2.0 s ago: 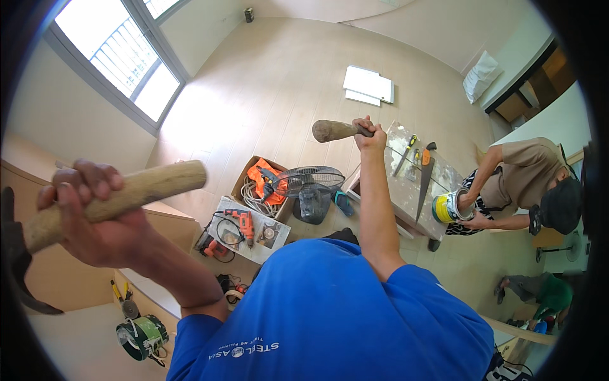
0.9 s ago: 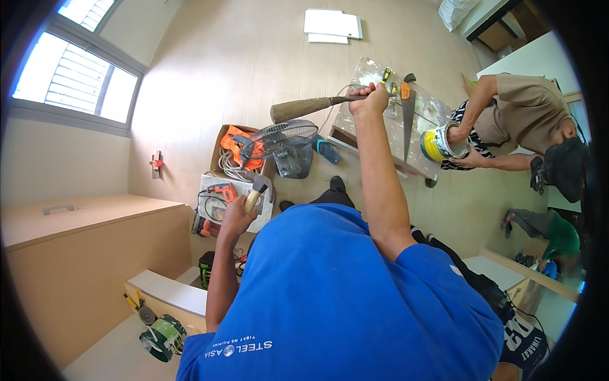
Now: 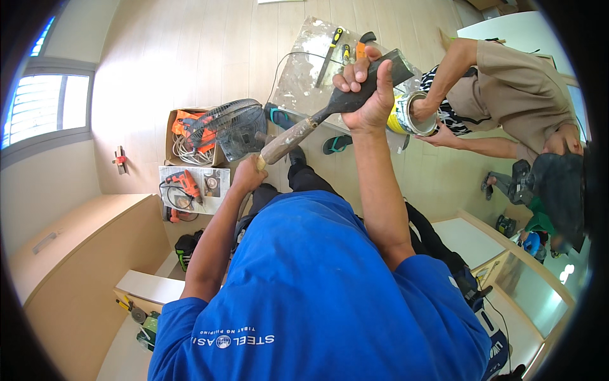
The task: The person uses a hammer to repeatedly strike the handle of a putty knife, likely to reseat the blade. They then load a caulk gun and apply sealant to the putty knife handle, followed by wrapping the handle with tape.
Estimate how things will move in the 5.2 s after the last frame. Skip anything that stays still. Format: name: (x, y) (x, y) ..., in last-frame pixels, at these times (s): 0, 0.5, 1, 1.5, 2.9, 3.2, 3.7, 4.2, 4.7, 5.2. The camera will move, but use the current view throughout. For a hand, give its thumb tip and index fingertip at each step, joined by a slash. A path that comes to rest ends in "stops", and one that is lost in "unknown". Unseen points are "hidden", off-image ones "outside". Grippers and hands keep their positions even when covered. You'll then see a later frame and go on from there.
wooden-handled claw hammer: (260, 165) (274, 143) (301, 114) (314, 110) (293, 227) hidden hidden hidden hidden hidden
wooden-handled putty knife (wide chisel): (329, 110) (369, 121) (396, 126) (407, 116) (184, 287) (191, 299) (176, 304) (183, 328) (187, 328) (187, 344)
left hand: (265, 172)/(258, 160) (279, 141)/(270, 132) (306, 108)/(293, 108) (313, 106)/(308, 110) (235, 275)/(216, 277) (235, 282)/(210, 286) (231, 280)/(222, 282) (261, 312)/(265, 308) (255, 315)/(262, 310) (258, 316)/(268, 312)
right hand: (396, 64)/(368, 49) (420, 90)/(398, 67) (447, 123)/(432, 93) (472, 122)/(462, 92) (229, 302)/(217, 286) (229, 308)/(218, 301) (204, 301)/(199, 298) (202, 319)/(199, 316) (204, 322)/(201, 318) (198, 336)/(198, 334)

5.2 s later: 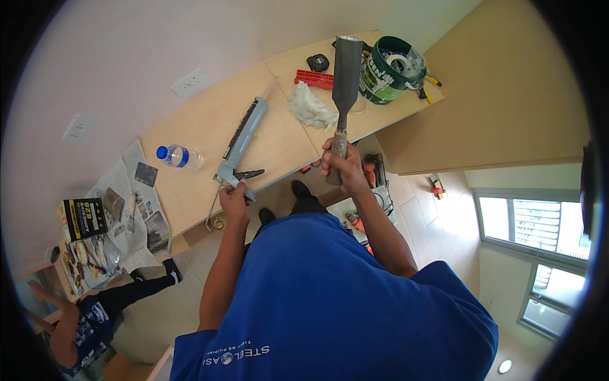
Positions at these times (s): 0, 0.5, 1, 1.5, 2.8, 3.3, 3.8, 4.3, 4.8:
wooden-handled putty knife (wide chisel): (343, 113) (338, 74) (333, 67) (333, 71) (315, 34) (313, 40) (309, 48) (298, 54) (297, 57)
gray caulk gun with sealant cartridge: (238, 149) (241, 154) (240, 154) (243, 149) (235, 195) (246, 185) (245, 175) (250, 176) (255, 177)
left hand: (244, 180)/(234, 184) (250, 188)/(238, 188) (247, 187)/(243, 179) (240, 185)/(241, 179) (235, 272)/(230, 267) (241, 261)/(234, 257) (242, 253)/(237, 246) (239, 249)/(237, 249) (241, 248)/(241, 255)
right hand: (326, 155)/(325, 146) (331, 114)/(328, 107) (327, 105)/(325, 99) (327, 107)/(327, 101) (304, 72)/(320, 63) (314, 68)/(325, 65) (308, 72)/(319, 76) (304, 80)/(313, 77) (303, 83)/(315, 83)

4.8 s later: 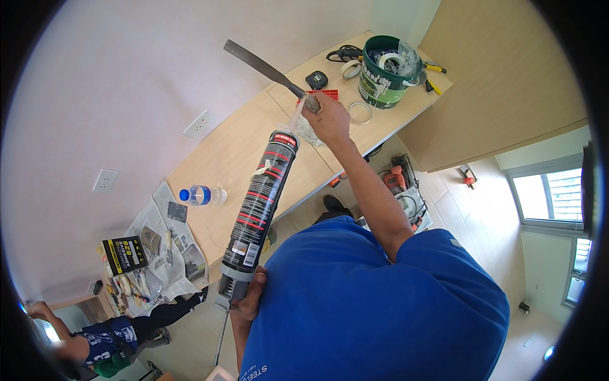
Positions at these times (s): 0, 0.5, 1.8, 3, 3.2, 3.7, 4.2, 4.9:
left hand: (260, 274)/(262, 280) (261, 272)/(264, 278) (261, 270)/(262, 276) (262, 268)/(263, 274) (262, 268)/(262, 273) (263, 268)/(264, 273) (263, 269)/(265, 276) (269, 272)/(262, 267)

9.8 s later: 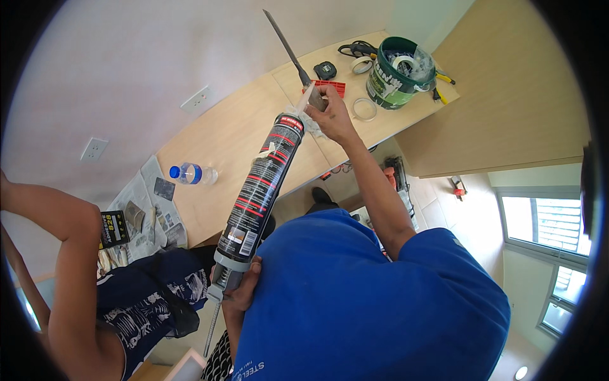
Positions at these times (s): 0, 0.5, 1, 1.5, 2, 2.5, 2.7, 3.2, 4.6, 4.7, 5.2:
right hand: (305, 107)/(313, 92) (308, 104)/(317, 90) (309, 104)/(318, 91) (311, 103)/(316, 88) (314, 98)/(317, 88) (314, 97)/(317, 87) (313, 97)/(316, 87) (313, 99)/(318, 88) (309, 104)/(319, 89) stops

